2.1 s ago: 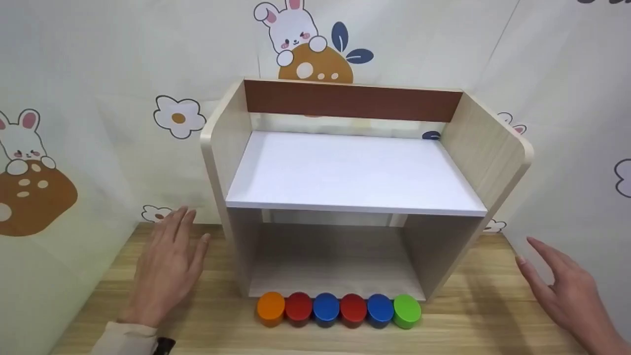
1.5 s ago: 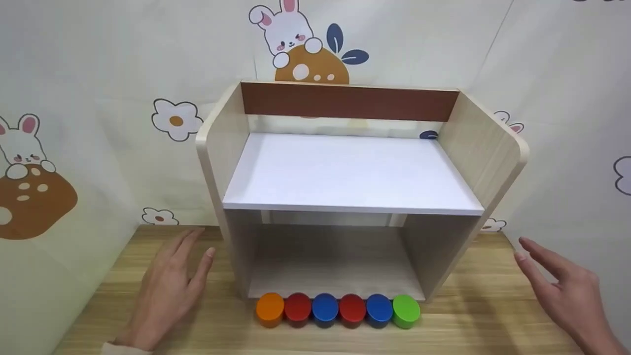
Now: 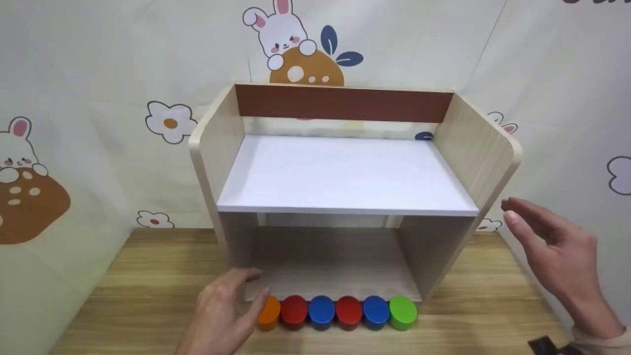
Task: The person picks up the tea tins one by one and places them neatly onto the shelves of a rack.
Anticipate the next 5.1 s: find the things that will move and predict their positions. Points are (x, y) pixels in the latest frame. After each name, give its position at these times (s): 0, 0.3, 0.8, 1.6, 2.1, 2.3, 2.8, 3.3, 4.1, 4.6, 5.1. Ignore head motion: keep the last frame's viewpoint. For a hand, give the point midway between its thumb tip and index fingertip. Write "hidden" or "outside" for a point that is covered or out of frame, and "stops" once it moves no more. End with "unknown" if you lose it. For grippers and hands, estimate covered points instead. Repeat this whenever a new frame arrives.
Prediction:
left hand: (266, 288) (280, 292) (296, 298) (304, 311) (288, 305) (280, 302) (272, 299) (269, 305) (270, 313) (268, 315) (265, 310)
right hand: (503, 209) (495, 196) (488, 187) (489, 181) stops

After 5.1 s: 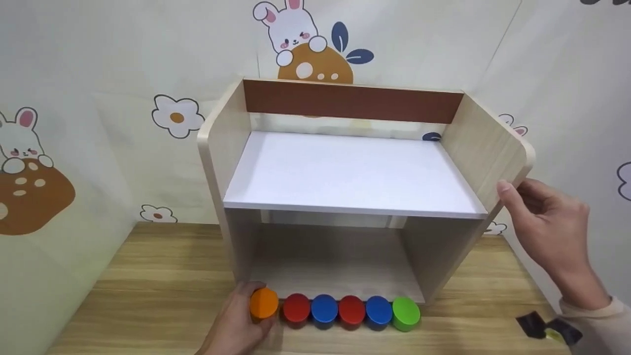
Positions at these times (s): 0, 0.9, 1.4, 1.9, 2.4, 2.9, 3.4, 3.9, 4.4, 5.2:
orange round tea tin: (263, 305) (280, 289) (302, 281) (323, 272) (339, 263) (359, 246) (373, 229) (389, 199) (411, 183) (425, 173)
left hand: (267, 308) (285, 295) (307, 287) (329, 279) (344, 270) (362, 255) (378, 237) (393, 207) (413, 190) (424, 176)

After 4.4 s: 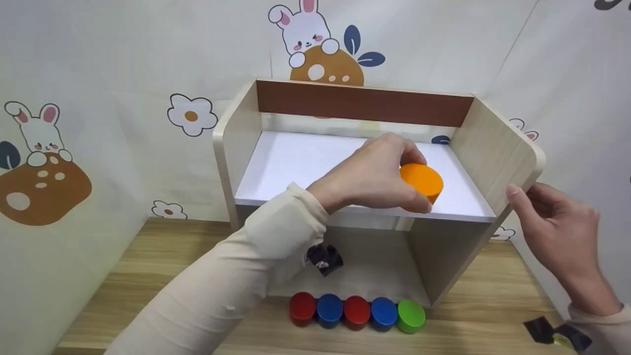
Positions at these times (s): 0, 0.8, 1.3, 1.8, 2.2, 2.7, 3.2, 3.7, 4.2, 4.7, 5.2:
orange round tea tin: (420, 184) (434, 174) (435, 174) (434, 177) stops
left hand: (422, 191) (433, 178) (434, 181) (433, 183) (429, 184) (431, 185) (434, 182) (431, 174) (417, 169) (396, 170) (378, 178)

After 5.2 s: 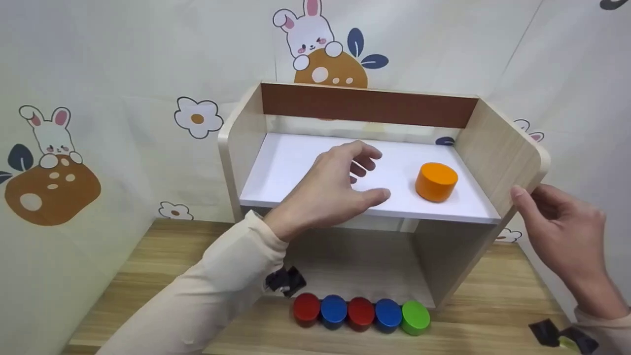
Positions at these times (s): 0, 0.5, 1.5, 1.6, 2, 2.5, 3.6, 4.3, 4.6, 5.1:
left hand: (381, 179) (369, 193) (327, 238) (323, 242) (312, 254) (307, 267) (308, 291) (309, 303) (309, 309) (307, 315)

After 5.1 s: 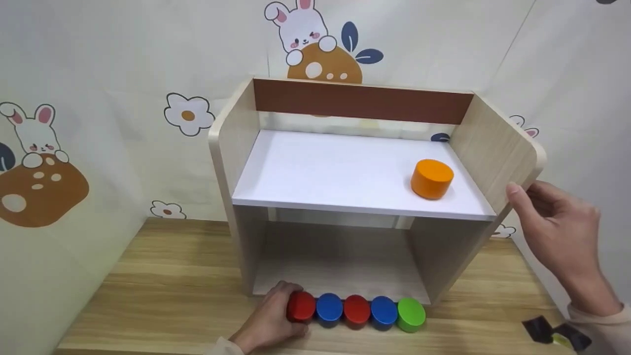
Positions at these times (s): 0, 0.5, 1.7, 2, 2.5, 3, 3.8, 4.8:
red round tea tin: (302, 308) (301, 307) (299, 310) (296, 305) (305, 294) (321, 283) (340, 255) (374, 197)
left hand: (302, 314) (301, 315) (301, 317) (297, 312) (305, 301) (322, 289) (342, 262) (376, 204)

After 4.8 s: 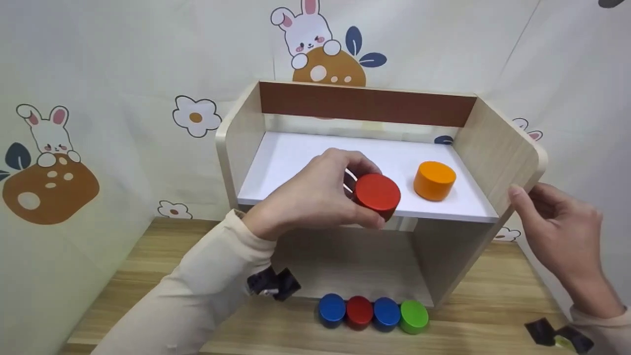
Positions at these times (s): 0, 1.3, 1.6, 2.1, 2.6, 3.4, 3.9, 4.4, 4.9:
red round tea tin: (376, 197) (372, 171) (368, 174) stops
left hand: (378, 204) (373, 176) (370, 178) (367, 179) (366, 175) (351, 175) (346, 185) (350, 221) (351, 251)

